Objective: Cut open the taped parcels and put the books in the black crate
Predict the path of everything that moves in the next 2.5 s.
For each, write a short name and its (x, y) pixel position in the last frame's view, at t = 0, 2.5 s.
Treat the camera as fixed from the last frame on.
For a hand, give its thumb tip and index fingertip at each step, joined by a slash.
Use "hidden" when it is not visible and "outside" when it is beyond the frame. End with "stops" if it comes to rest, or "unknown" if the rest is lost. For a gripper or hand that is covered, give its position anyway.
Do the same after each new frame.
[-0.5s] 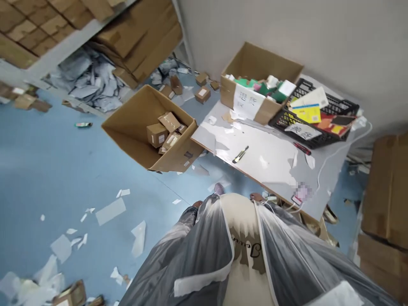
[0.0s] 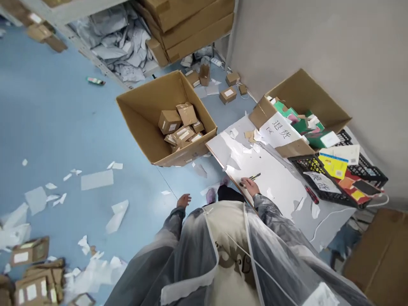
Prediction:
left hand: (192, 192)/(191, 196) (180, 124)/(178, 125)
right hand: (242, 175)/(241, 178) (194, 122)/(192, 127)

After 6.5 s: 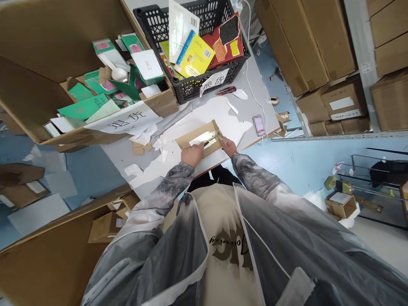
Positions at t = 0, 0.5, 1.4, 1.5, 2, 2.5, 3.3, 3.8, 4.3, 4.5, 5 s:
black and yellow utility knife: (205, 144) (178, 160) (185, 161) (183, 164) (183, 158) (183, 165) (187, 173) (188, 172) (186, 166) (189, 162) (188, 159)
small taped cardboard parcel with white label: (202, 141) (202, 141) (202, 140) (202, 141) (204, 140) (204, 143) (204, 147) (205, 145) (205, 142) (206, 141) (209, 146)
left hand: (202, 150)/(203, 146) (177, 166)/(177, 162) (185, 169)/(183, 163) (184, 170)/(182, 165) (183, 162)/(181, 154) (184, 170)/(181, 162) (187, 176)/(185, 169) (187, 177)/(185, 168) (186, 168)/(185, 161) (188, 166)/(186, 159) (186, 164)/(185, 157)

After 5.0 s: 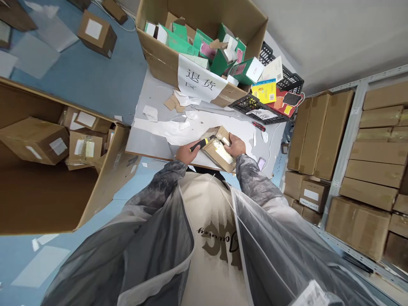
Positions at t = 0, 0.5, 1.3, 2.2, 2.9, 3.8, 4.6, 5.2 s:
black and yellow utility knife: (201, 144) (202, 143) (188, 154) (193, 155) (198, 160) (193, 157) (198, 150) (203, 150)
small taped cardboard parcel with white label: (220, 149) (219, 154) (215, 156) (219, 155) (221, 156) (222, 153) (229, 150) (230, 151)
grey plastic-wrapped item: hidden hidden (216, 153) hidden hidden hidden (208, 161) (207, 162)
left hand: (198, 145)/(199, 141) (203, 143)/(202, 141) (190, 155)/(191, 151) (193, 156)/(193, 152) (198, 162)/(199, 157) (195, 159)/(195, 155) (197, 153)/(199, 147) (204, 151)/(203, 148)
right hand: (225, 145)/(229, 132) (223, 152)/(228, 139) (223, 143)/(222, 147) (210, 167)/(211, 157) (212, 170)/(212, 172) (216, 165)/(217, 165) (217, 160)/(219, 156) (217, 160)/(218, 158)

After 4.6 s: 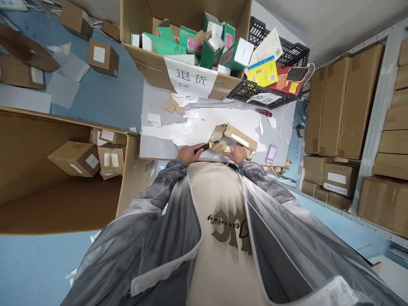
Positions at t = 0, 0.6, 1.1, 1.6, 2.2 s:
black and yellow utility knife: (203, 147) (208, 146) (209, 140) (207, 139) (212, 139)
left hand: (202, 149)/(204, 144) (208, 147)/(208, 144) (211, 139)/(208, 139) (206, 141)/(205, 135) (212, 143)/(211, 141)

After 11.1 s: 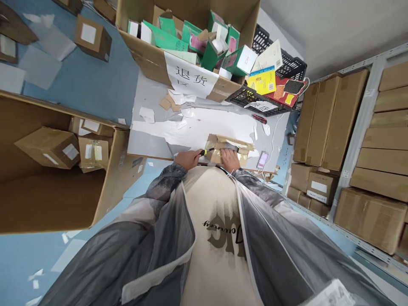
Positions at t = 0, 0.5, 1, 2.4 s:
black and yellow utility knife: (203, 152) (194, 146) (190, 146) (197, 160)
left hand: (199, 156)/(202, 150) (192, 148)/(192, 142) (189, 148)/(191, 144) (195, 163)/(196, 156)
right hand: (218, 163)/(219, 150) (217, 143)/(225, 142) (221, 146)/(222, 147) (222, 135)/(223, 139)

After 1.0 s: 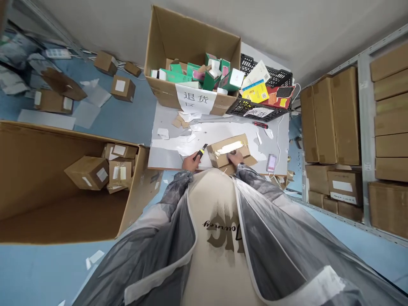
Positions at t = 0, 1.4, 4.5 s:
black and yellow utility knife: (200, 153) (208, 165) (202, 152)
left hand: (199, 156)/(201, 153) (206, 170)/(206, 164) (227, 152)/(226, 146)
right hand: (228, 152)/(230, 152) (227, 141)/(229, 146) (247, 155)/(248, 156)

